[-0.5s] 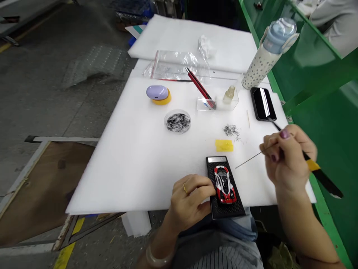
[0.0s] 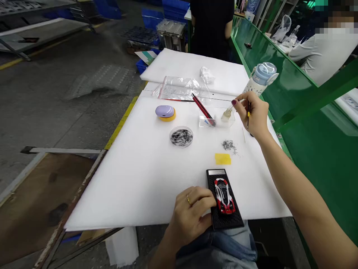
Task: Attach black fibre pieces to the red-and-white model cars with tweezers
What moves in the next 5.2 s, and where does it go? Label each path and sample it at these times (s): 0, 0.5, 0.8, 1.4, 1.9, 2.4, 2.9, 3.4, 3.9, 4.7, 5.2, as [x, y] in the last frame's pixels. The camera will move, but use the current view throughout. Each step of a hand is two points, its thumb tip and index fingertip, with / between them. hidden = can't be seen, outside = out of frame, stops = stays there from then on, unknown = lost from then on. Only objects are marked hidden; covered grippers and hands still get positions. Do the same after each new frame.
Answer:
black tweezers with yellow band: [248, 114] [266, 123] [260, 173] [270, 170] [269, 119] [280, 122] [311, 167] [282, 129] [265, 107] [278, 136] [254, 129]
thin applicator pin with black head: [233, 106] [241, 159] [241, 159] [262, 153] [247, 108] [252, 117] [257, 149] [248, 121] [243, 105] [233, 107] [233, 107]
left hand: [214, 203]/[216, 207] [215, 204]/[215, 206] [214, 204]/[215, 206] [216, 204]/[216, 207] [213, 204]/[216, 206] [206, 205]/[216, 209] [217, 164]/[220, 157] [240, 141]/[233, 153] [228, 141]/[232, 144] [227, 137]/[225, 140] [225, 236]/[219, 195]
right hand: [234, 98]/[238, 104] [251, 105]/[249, 112] [244, 162]/[253, 167] [262, 159]/[269, 160] [262, 119]/[266, 113] [268, 119]/[276, 115] [286, 158]/[304, 175] unknown

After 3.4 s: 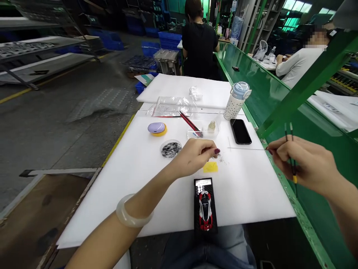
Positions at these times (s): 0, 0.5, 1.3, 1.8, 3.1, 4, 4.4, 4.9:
red-and-white model car on black base: [205, 207] [205, 207] [205, 207] [205, 207] [205, 200] [204, 196] stops
black tweezers with yellow band: [250, 136] [239, 118] [252, 142] [236, 137] [232, 159] [235, 170] [230, 181] [229, 182]
thin applicator pin with black head: [222, 131] [221, 117] [215, 120] stops
left hand: [218, 149]/[214, 160] [214, 149]/[219, 152] [212, 146]/[211, 149] [208, 240]/[204, 201] [215, 240]/[194, 186] [209, 228]/[190, 185] [213, 223]/[196, 189] [203, 207]/[197, 190]

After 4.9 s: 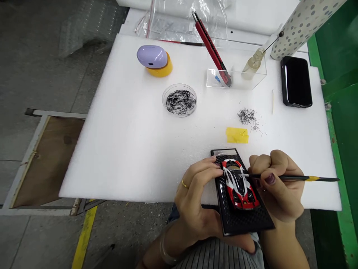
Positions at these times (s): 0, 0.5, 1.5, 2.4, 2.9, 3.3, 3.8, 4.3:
red-and-white model car on black base: [239, 187] [239, 187] [242, 188] [290, 199] [299, 204] [303, 206] [300, 208] [297, 211]
black tweezers with yellow band: [292, 178] [292, 178] [300, 178] [320, 208] [323, 201] [320, 201] [322, 204] [322, 204]
left hand: [242, 214]/[224, 174] [241, 212]/[225, 173] [246, 216]/[223, 174] [290, 211]/[271, 175] [268, 192]/[274, 175] [268, 192]/[275, 175] [261, 195]/[264, 164] [250, 195]/[254, 167]
right hand: [262, 171]/[274, 185] [262, 173]/[273, 185] [286, 172]/[286, 181] [284, 190]/[291, 187] [286, 196]/[290, 185] [287, 195]/[288, 184] [286, 197]/[291, 187] [289, 194]/[295, 186]

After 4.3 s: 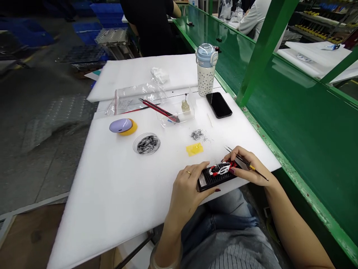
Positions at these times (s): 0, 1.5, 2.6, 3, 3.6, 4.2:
red-and-white model car on black base: [220, 173] [218, 171] [327, 157] [355, 168] stops
black tweezers with yellow band: [248, 164] [251, 167] outside [272, 147] [234, 117] [236, 117]
left hand: [217, 185]/[208, 163] [212, 182]/[207, 165] [202, 188]/[208, 183] unknown
right hand: [230, 169]/[234, 162] [231, 164]/[234, 162] [332, 160]/[350, 164] [260, 139]/[263, 138] [229, 114]/[227, 114] [231, 118]/[228, 109]

